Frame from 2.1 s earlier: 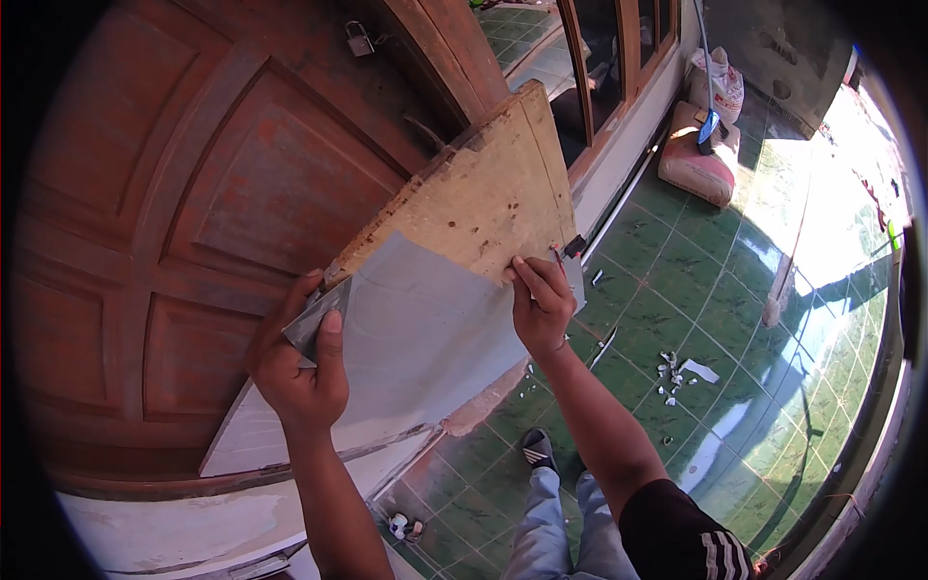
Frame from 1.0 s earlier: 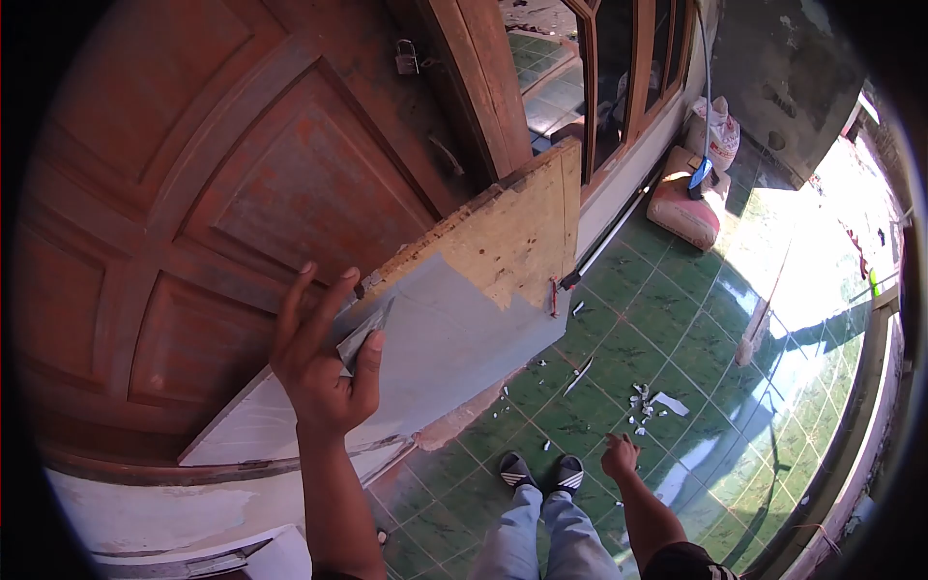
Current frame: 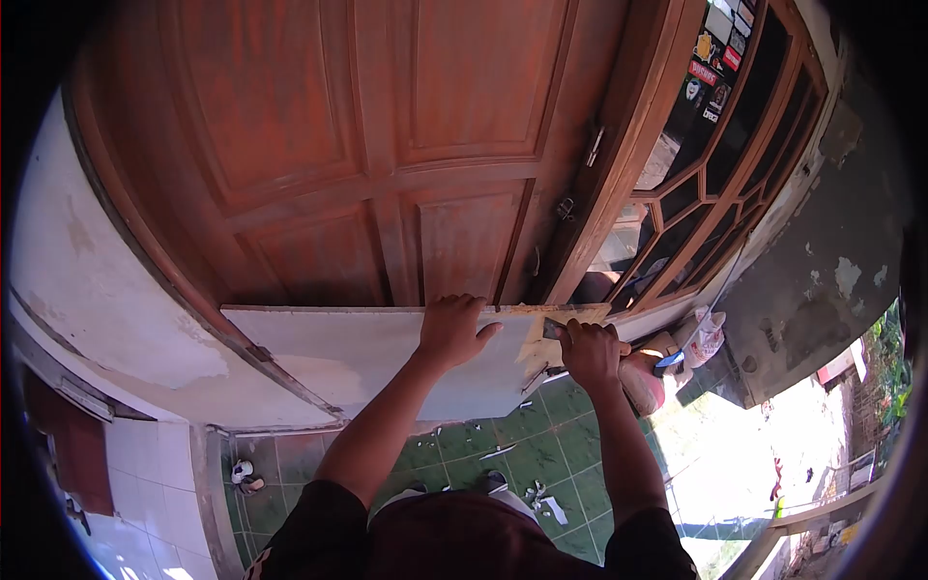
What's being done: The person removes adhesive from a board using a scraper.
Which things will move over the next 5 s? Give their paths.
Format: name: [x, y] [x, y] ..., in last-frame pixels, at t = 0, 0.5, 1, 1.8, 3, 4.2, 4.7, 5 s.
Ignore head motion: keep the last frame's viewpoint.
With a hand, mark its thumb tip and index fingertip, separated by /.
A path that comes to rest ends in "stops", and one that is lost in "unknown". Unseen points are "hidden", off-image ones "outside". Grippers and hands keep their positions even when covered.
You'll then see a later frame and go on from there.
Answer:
metal scraper with wooden handle: [560, 331] [552, 319] [553, 322] [550, 328] [554, 330] [591, 301] stops
left hand: [497, 326]/[480, 307] [531, 326]/[503, 312] [531, 325]/[504, 313] [533, 323]/[505, 312] [515, 331]/[508, 307] [523, 328]/[520, 330] [531, 375]/[527, 372] [524, 322]/[515, 330]
right hand: [562, 331]/[573, 333] [555, 322]/[564, 318] [557, 326]/[569, 324] [553, 328]/[566, 332] [552, 335]/[566, 330] [577, 313]/[592, 300] stops

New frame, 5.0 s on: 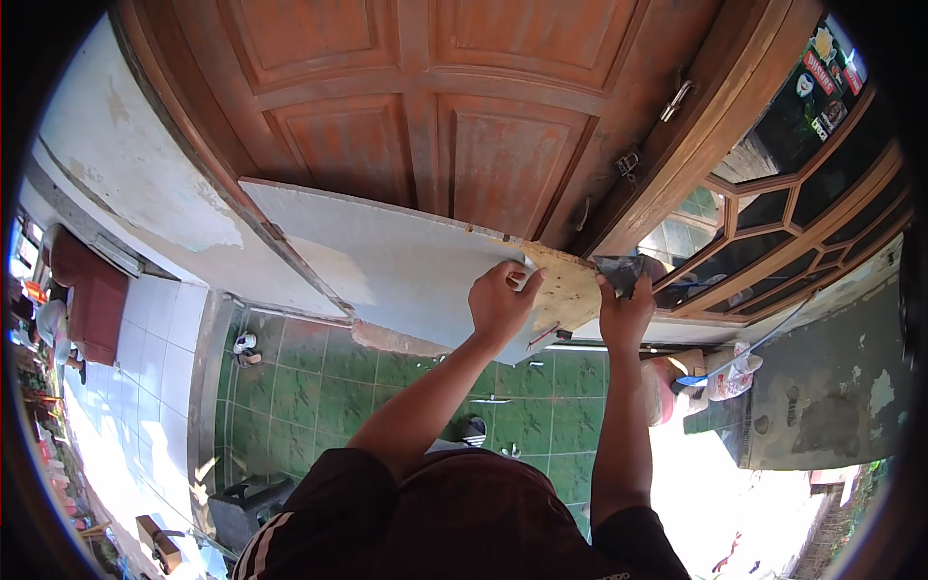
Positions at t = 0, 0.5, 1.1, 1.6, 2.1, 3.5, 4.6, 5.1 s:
metal scraper with wooden handle: [619, 274] [619, 271] [618, 269] [620, 267] [620, 267] [622, 263] [619, 257] [620, 253]
grey-white adhesive film strip: [519, 273] [522, 265] [507, 267] [498, 273] [492, 285] [489, 325] [491, 337] [488, 355]
left hand: [535, 272]/[524, 277] [530, 269]/[518, 284] [515, 281]/[501, 300] [506, 292]/[492, 313] [500, 310]/[491, 331] [496, 365]/[500, 373] [499, 388]/[504, 403] [492, 412]/[498, 423]
right hand: [600, 280]/[621, 272] [603, 279]/[623, 269] [602, 276]/[622, 267] [602, 273]/[621, 265] [602, 271]/[621, 263] [602, 266]/[623, 259] [600, 265]/[620, 255] [600, 262]/[620, 252]

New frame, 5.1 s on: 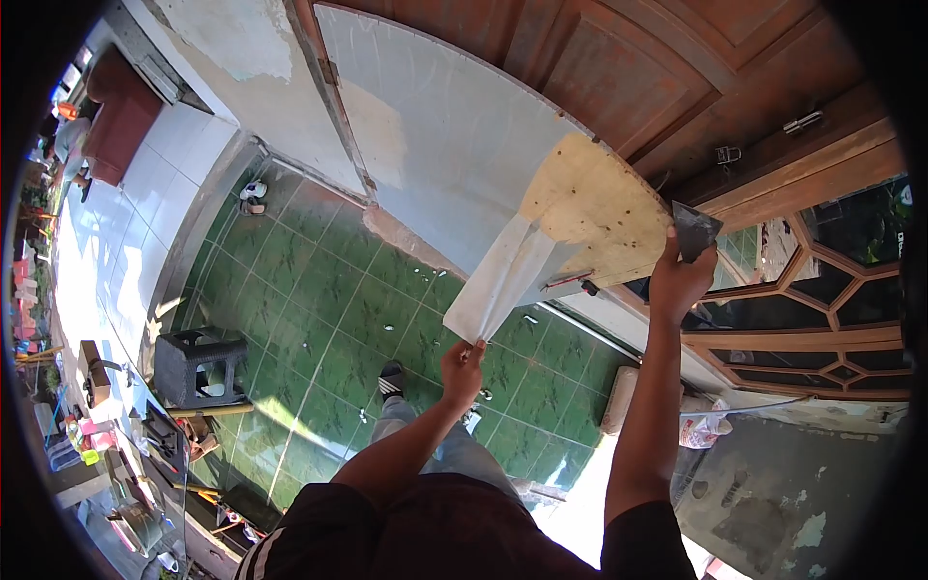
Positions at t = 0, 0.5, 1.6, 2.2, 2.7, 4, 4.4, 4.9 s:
metal scraper with wooden handle: [693, 232] [693, 228] [570, 211] [579, 210] [578, 208] [699, 224] stops
grey-white adhesive film strip: [499, 281] [509, 272] [529, 204] [529, 204] [529, 204] [537, 211] stops
left hand: [480, 341]/[481, 356] [483, 342]/[481, 342] [554, 116]/[543, 89] [544, 109]/[555, 83] [550, 105]/[560, 79] [554, 204]/[550, 203] stops
right hand: [671, 230]/[693, 231] [667, 238]/[693, 227] [576, 223]/[577, 216] [580, 214]/[582, 214] [581, 213]/[583, 214] [666, 194]/[694, 195] stops

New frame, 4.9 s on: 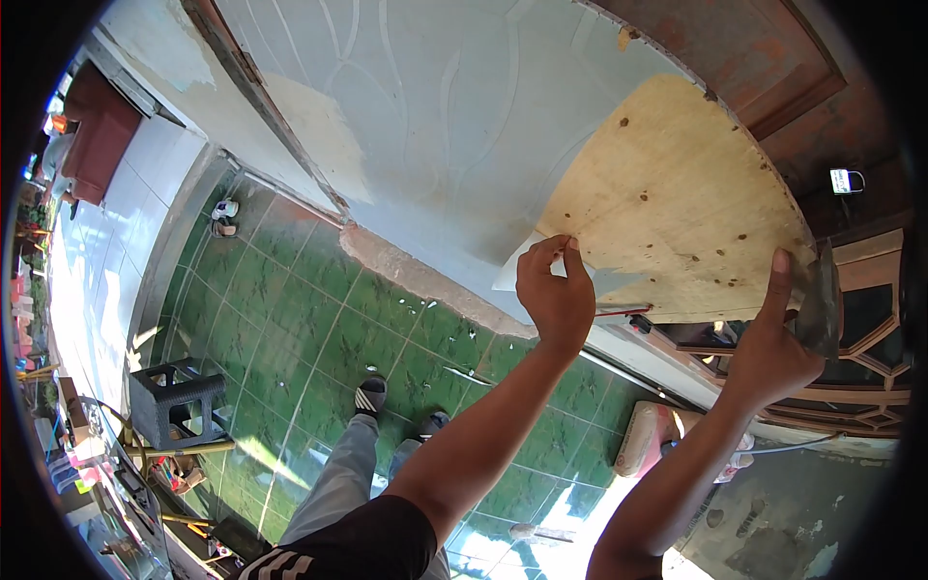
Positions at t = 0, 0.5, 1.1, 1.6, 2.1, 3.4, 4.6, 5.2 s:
metal scraper with wooden handle: [819, 304] [816, 314] [818, 314] [816, 311] [819, 309] [616, 260] stops
grey-white adhesive film strip: [539, 261] [535, 263] [541, 262] [545, 268] [550, 259] [569, 265] [573, 261] [576, 261]
left hand: [572, 241]/[566, 243] [568, 247]/[564, 249] [570, 248]/[564, 254] [541, 282]/[536, 284] [572, 262]/[530, 248] [575, 267]/[569, 263] stops
right hand: [779, 255]/[812, 258] [777, 254]/[815, 260] [778, 254]/[813, 265] [778, 251]/[812, 267] [778, 246]/[814, 262] [616, 265]/[627, 272] stops

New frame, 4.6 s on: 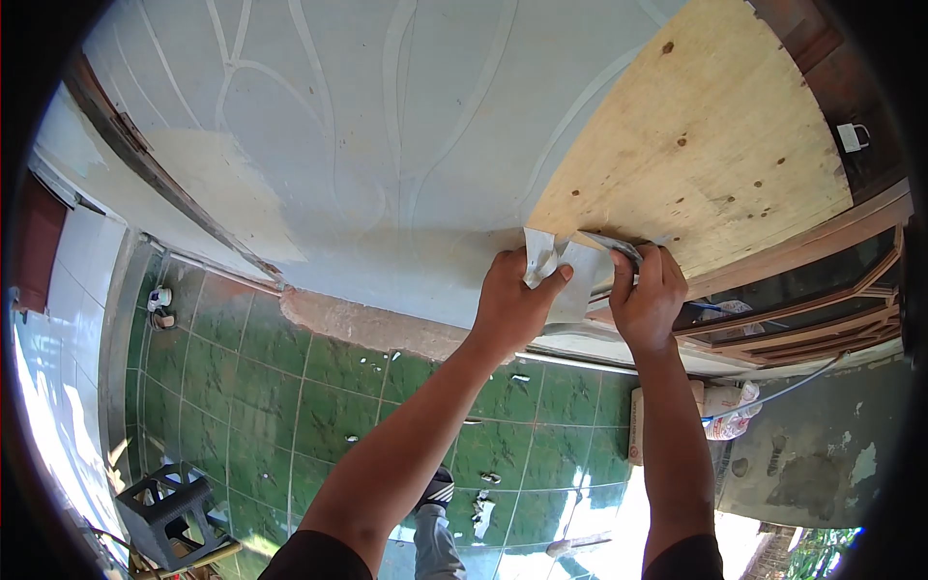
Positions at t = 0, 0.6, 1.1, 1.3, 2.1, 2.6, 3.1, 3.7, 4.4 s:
metal scraper with wooden handle: [616, 246] [612, 251] [706, 246] [780, 222] [883, 220] [878, 208] [877, 201] stops
grey-white adhesive film strip: [560, 270] [563, 269] [553, 258] [560, 270] [532, 262] [537, 258] [545, 260] [566, 278] [587, 280]
left hand: [566, 273]/[557, 270] [567, 272]/[559, 271] [571, 258]/[559, 253] [584, 269]/[557, 249] [562, 253]/[552, 250] [558, 240]/[558, 247] [528, 295]/[508, 262] [558, 239]/[555, 249] [585, 225]/[566, 252]
right hand: [614, 250]/[631, 259] [608, 255]/[626, 265] [664, 253]/[694, 241] [735, 224]/[764, 212] [846, 164]/[856, 161] [834, 157]/[849, 157] [831, 152]/[844, 151] [831, 150]/[842, 151] [829, 145]/[834, 150]

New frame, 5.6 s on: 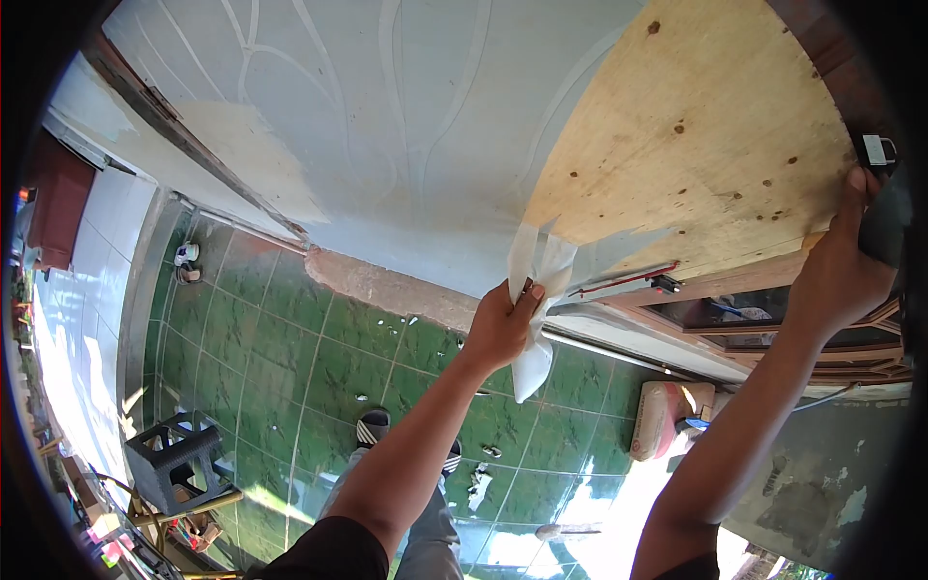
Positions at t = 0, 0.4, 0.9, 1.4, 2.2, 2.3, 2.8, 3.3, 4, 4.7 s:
metal scraper with wooden handle: [884, 225] [880, 228] [896, 226] [884, 217] [676, 293] [683, 291] [706, 277] [703, 262] [693, 258] [686, 261]
grey-white adhesive film strip: [535, 307] [502, 340] [464, 445] [504, 413] [468, 399] stops
left hand: [537, 286]/[534, 297] [497, 352]/[493, 355] [464, 447]/[438, 434] [510, 474]/[508, 464] [467, 387]/[485, 367] [458, 382]/[479, 360] [461, 373]/[485, 359] [459, 373]/[461, 366] outside outside
right hand: [852, 167]/[857, 167] [854, 170]/[861, 169] [854, 165]/[861, 173] [849, 173]/[863, 191] [687, 310]/[704, 299] [685, 301]/[699, 299] [704, 271]/[716, 283] [700, 260]/[715, 272] [695, 268]/[716, 278] [683, 272]/[699, 282]

